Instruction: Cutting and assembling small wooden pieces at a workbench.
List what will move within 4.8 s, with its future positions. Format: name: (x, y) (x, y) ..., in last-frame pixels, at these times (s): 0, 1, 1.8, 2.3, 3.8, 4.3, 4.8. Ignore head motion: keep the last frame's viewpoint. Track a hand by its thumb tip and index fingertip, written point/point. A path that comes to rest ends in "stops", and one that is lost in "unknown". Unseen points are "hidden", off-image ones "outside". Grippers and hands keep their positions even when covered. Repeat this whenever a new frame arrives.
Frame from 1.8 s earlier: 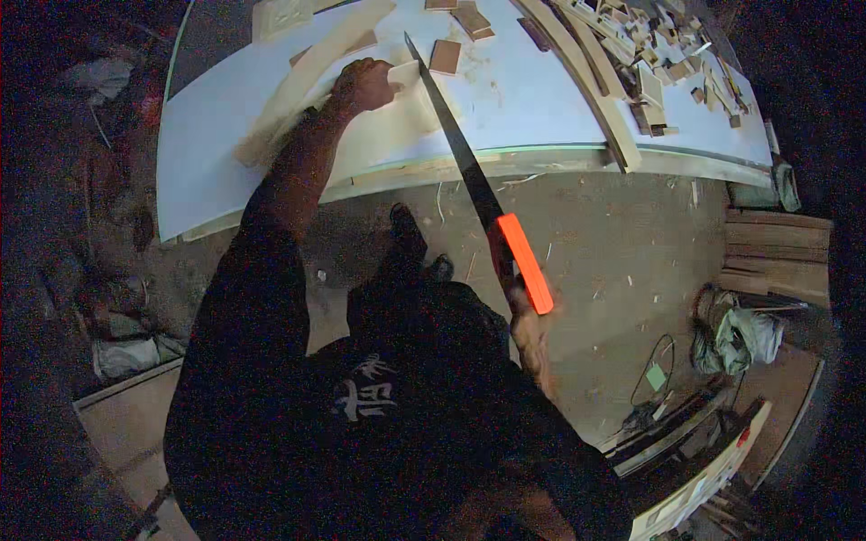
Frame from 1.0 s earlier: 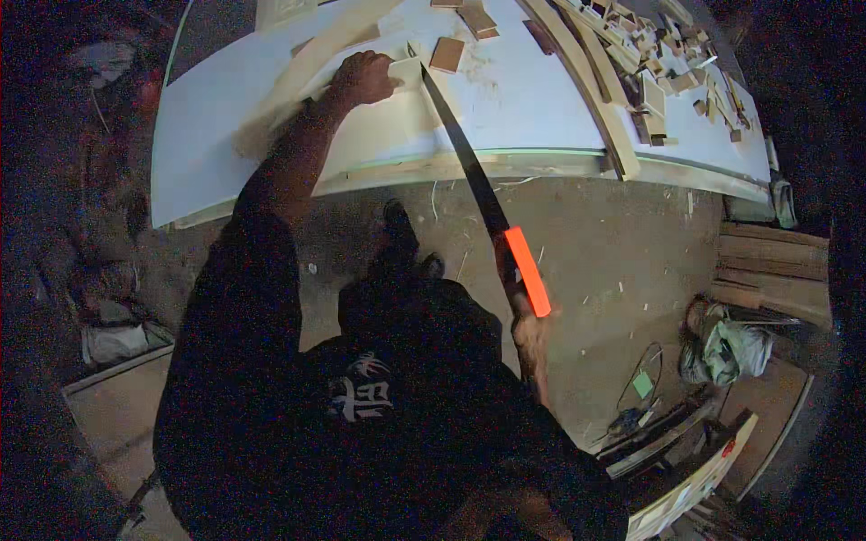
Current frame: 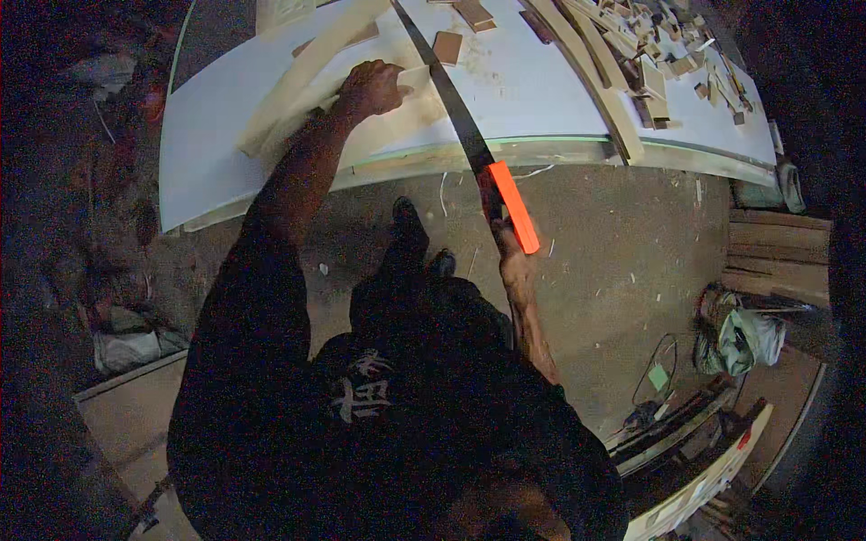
hand saw with orange handle: (476, 151) (484, 187) (540, 124) (524, 56) (528, 49) stops
pale rectangular wooden board: (399, 83) (397, 81) (387, 95) (383, 89) (410, 73) (393, 89) (380, 71)
small brown wooden block: (447, 47) (447, 47) (447, 47) (447, 47) (447, 47) (444, 52) (434, 76)
left hand: (408, 93)/(396, 74) (408, 91)/(395, 72) (410, 117)/(404, 79) (410, 115)/(405, 61) (438, 85)/(422, 44) (404, 67)/(393, 59) (394, 49)/(384, 48)
right hand: (499, 233)/(504, 228) (502, 271)/(509, 263) (563, 194)/(561, 208) (558, 94)/(553, 103) (447, 53)/(440, 57) (450, 63)/(458, 43) (440, 98)/(437, 51)

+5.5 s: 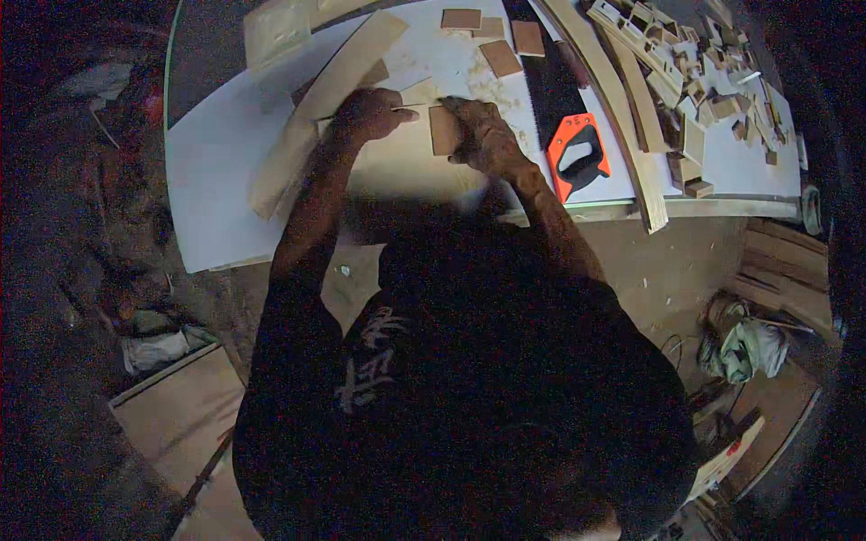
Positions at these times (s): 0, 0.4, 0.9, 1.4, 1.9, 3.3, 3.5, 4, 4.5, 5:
pale rectangular wooden board: (387, 119) (388, 121) (390, 122) (384, 132) (406, 151) (425, 158) (428, 157) (445, 158) (448, 159) (436, 154)
small brown wooden block: (444, 130) (442, 130) (444, 130) (462, 110) (473, 108) (472, 116) (471, 117) (456, 105) (453, 106) (443, 101)
left hand: (414, 120)/(396, 114) (419, 116)/(398, 114) (420, 114)/(396, 114) (411, 123)/(389, 128) (416, 118)/(393, 130) (418, 116)/(406, 114) (416, 120)/(407, 117) (420, 119)/(412, 99) (427, 120)/(420, 101) (413, 116)/(410, 101)
right hand: (456, 157)/(445, 104) (455, 159)/(444, 111) (451, 164)/(441, 114) (449, 132)/(458, 101) (480, 112)/(483, 105) (475, 120)/(487, 104) (476, 120)/(483, 104) (484, 111)/(473, 104) (484, 114)/(469, 105) (476, 122)/(461, 108)

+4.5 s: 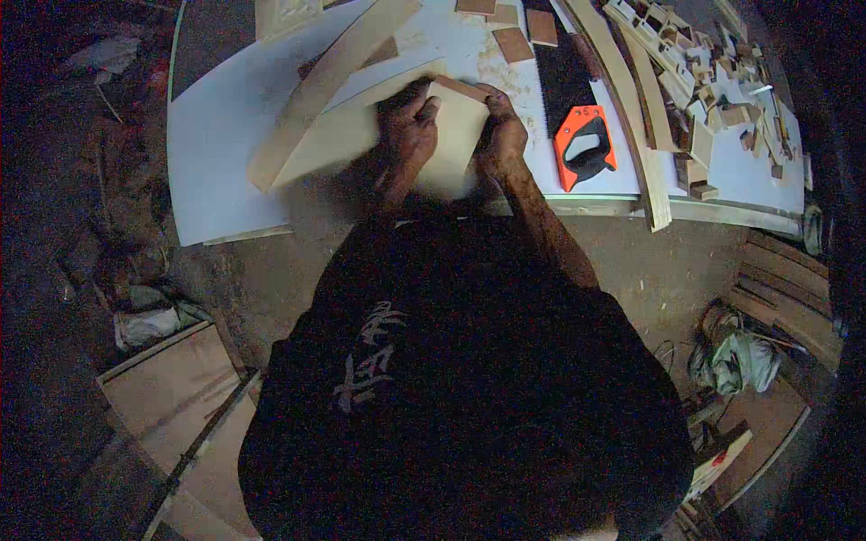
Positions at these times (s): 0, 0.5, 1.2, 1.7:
pale rectangular wooden board: (453, 141) (441, 136) (436, 131) (431, 131)
small brown wooden block: (461, 89) (452, 83) (445, 80) (443, 81)
left hand: (435, 100)/(429, 81) (421, 96)/(419, 81) (417, 91)/(411, 83) (415, 92)/(408, 74)
right hand: (493, 98)/(478, 89) (484, 106)/(470, 91) (474, 97)/(461, 86) (465, 96)/(457, 88)

